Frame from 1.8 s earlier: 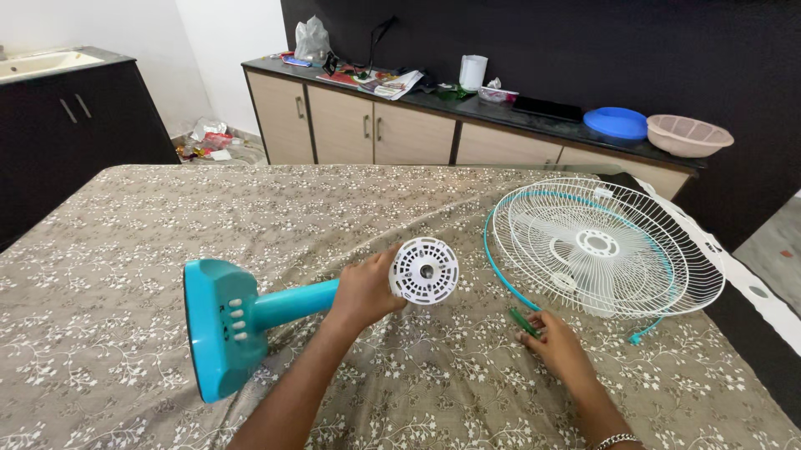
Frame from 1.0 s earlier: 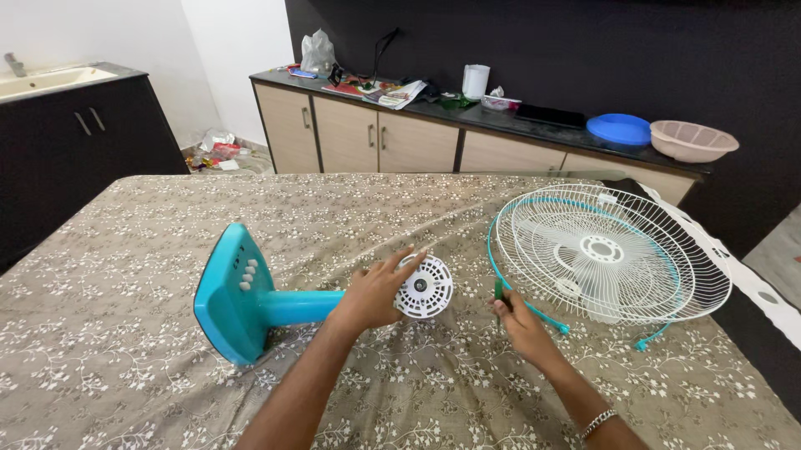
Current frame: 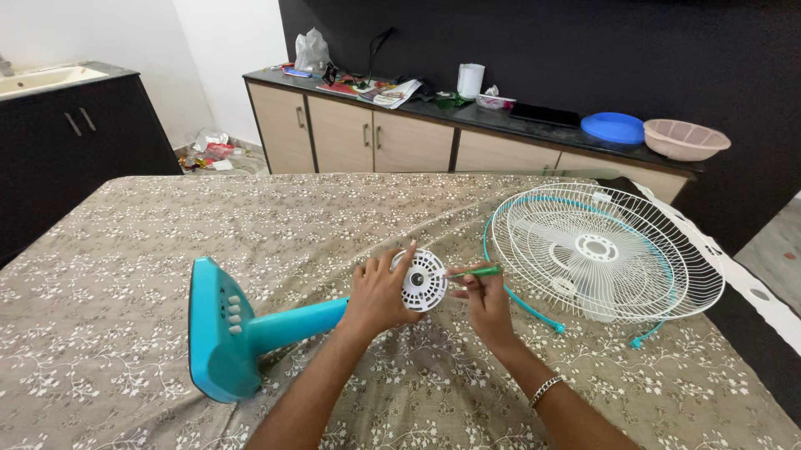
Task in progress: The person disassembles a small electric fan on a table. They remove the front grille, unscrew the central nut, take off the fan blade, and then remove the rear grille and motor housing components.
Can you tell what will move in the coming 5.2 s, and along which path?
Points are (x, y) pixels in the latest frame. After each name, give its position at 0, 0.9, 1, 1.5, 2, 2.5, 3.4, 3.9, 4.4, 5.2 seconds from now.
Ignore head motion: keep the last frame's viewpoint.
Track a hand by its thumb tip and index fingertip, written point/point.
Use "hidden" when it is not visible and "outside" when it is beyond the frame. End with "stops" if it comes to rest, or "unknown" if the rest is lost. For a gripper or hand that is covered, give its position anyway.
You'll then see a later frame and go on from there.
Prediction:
green-handled screwdriver: (477, 273) (460, 282) (458, 282) (451, 282) (440, 273) (440, 275) (435, 278) (435, 280) (433, 284) (442, 286)
right hand: (470, 275)/(468, 267) (451, 283)/(454, 283) (452, 282)/(456, 281) (442, 284)/(450, 274) (434, 284)/(443, 260) (438, 285)/(437, 267) (439, 292)/(439, 279) (431, 289)/(434, 277) (433, 296)/(435, 286) (432, 301)/(435, 293)

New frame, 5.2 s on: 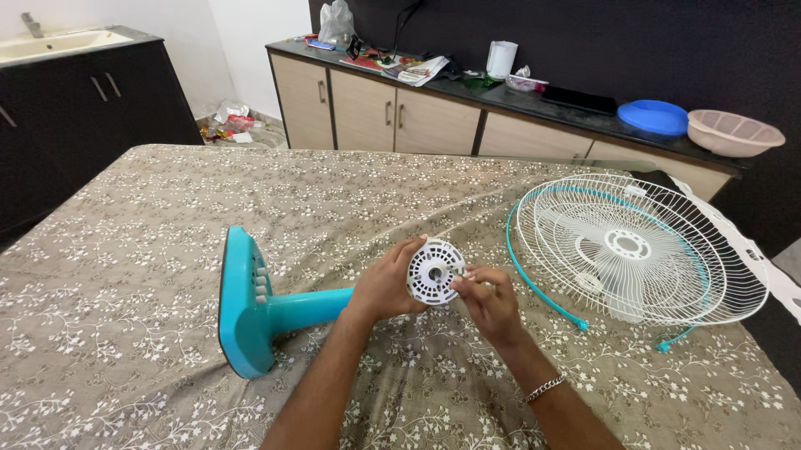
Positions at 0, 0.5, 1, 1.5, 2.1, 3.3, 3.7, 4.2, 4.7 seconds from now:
green-handled screwdriver: (463, 275) (460, 271) (460, 275) (458, 279) (463, 276) (488, 281) (462, 276) stops
right hand: (451, 289)/(456, 282) (458, 289)/(462, 277) (458, 294)/(460, 283) (456, 293)/(460, 284) (458, 292)/(462, 282) (469, 283)/(469, 269) (446, 284)/(451, 276) (450, 278)/(452, 273) (452, 278)/(454, 272)

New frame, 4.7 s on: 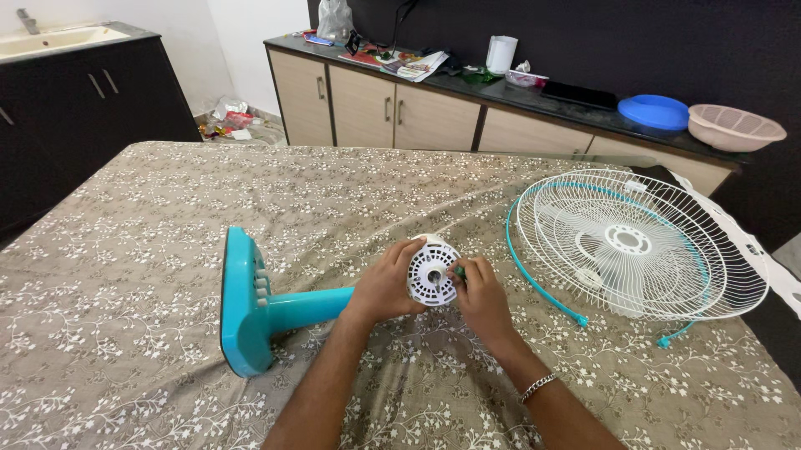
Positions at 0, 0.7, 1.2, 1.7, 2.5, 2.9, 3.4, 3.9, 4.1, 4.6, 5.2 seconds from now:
green-handled screwdriver: (458, 271) (525, 256) (533, 285) (537, 288) (532, 266) (489, 257) (476, 254) (476, 258) (473, 264) (469, 257) (465, 256)
left hand: (425, 308)/(421, 241) (424, 308)/(422, 241) (428, 310)/(423, 241) (427, 308)/(422, 240) (443, 308)/(448, 239) (431, 300)/(439, 229) (427, 300)/(433, 237) stops
right hand: (452, 276)/(453, 270) (514, 258)/(517, 254) (535, 296)/(539, 284) (529, 291)/(538, 290) (524, 267)/(520, 260) (484, 262)/(486, 253) (469, 258)/(470, 250) (469, 261)/(469, 254) (465, 264)/(466, 258) (464, 260)/(462, 253) (457, 263)/(458, 247)

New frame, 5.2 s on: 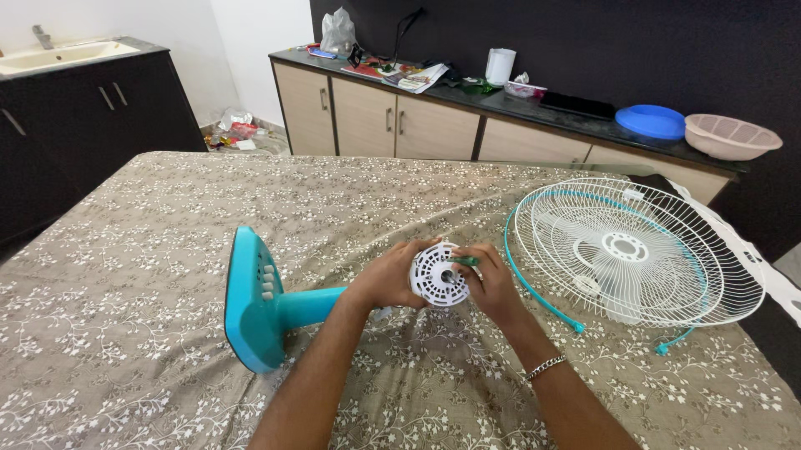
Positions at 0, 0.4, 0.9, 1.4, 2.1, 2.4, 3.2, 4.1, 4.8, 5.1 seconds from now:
right hand: (457, 267)/(458, 252) (447, 275)/(453, 258) (448, 274)/(444, 256) (447, 280)/(442, 267) (451, 281)/(448, 266) (448, 279)/(441, 265) (446, 276)/(443, 260) (450, 269)/(446, 251) (444, 270)/(442, 255) (442, 273)/(439, 257)

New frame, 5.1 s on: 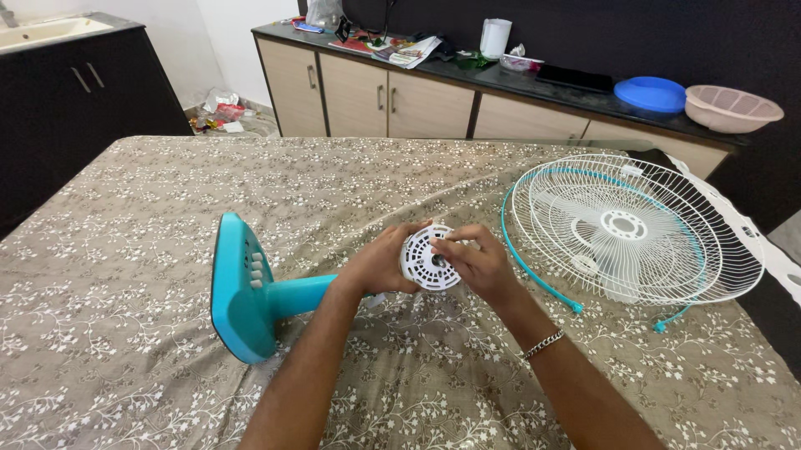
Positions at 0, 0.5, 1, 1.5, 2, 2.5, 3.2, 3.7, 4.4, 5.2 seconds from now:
left hand: (417, 292)/(420, 225) (416, 293)/(418, 225) (417, 291)/(420, 225) (418, 293)/(420, 227) (418, 291)/(421, 226) (417, 292)/(419, 226) (417, 291)/(419, 225) (412, 293)/(426, 216) (416, 290)/(431, 216) (415, 290)/(437, 217)

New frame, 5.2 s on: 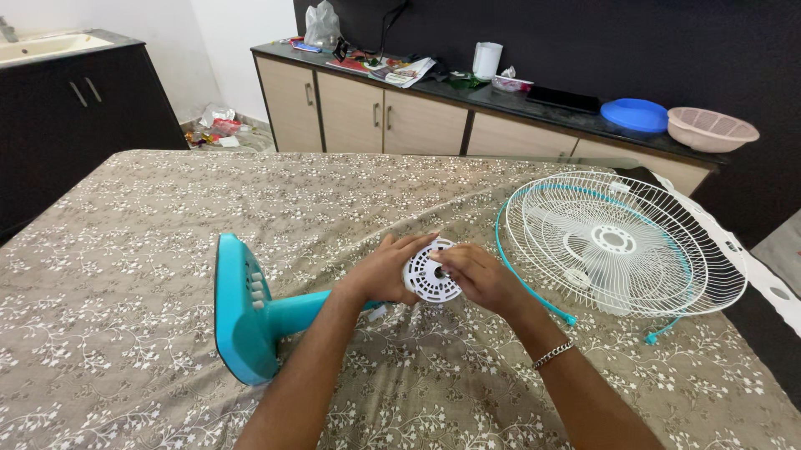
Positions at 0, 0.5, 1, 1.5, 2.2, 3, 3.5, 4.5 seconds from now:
green-handled screwdriver: hidden hidden hidden (446, 254) (463, 256) (479, 258) (481, 266) (495, 258)
left hand: (413, 304)/(434, 232) (410, 306)/(433, 232) (412, 305)/(433, 230) (415, 299)/(428, 230) (425, 304)/(430, 232) (420, 303)/(424, 234) (431, 310)/(421, 239) (416, 312)/(418, 244)
right hand: (442, 272)/(436, 256) (445, 271)/(434, 251) (448, 267)/(442, 252) (449, 270)/(442, 249) (450, 261)/(446, 240) (461, 261)/(468, 252) (462, 269)/(466, 271) (504, 245)/(498, 244)

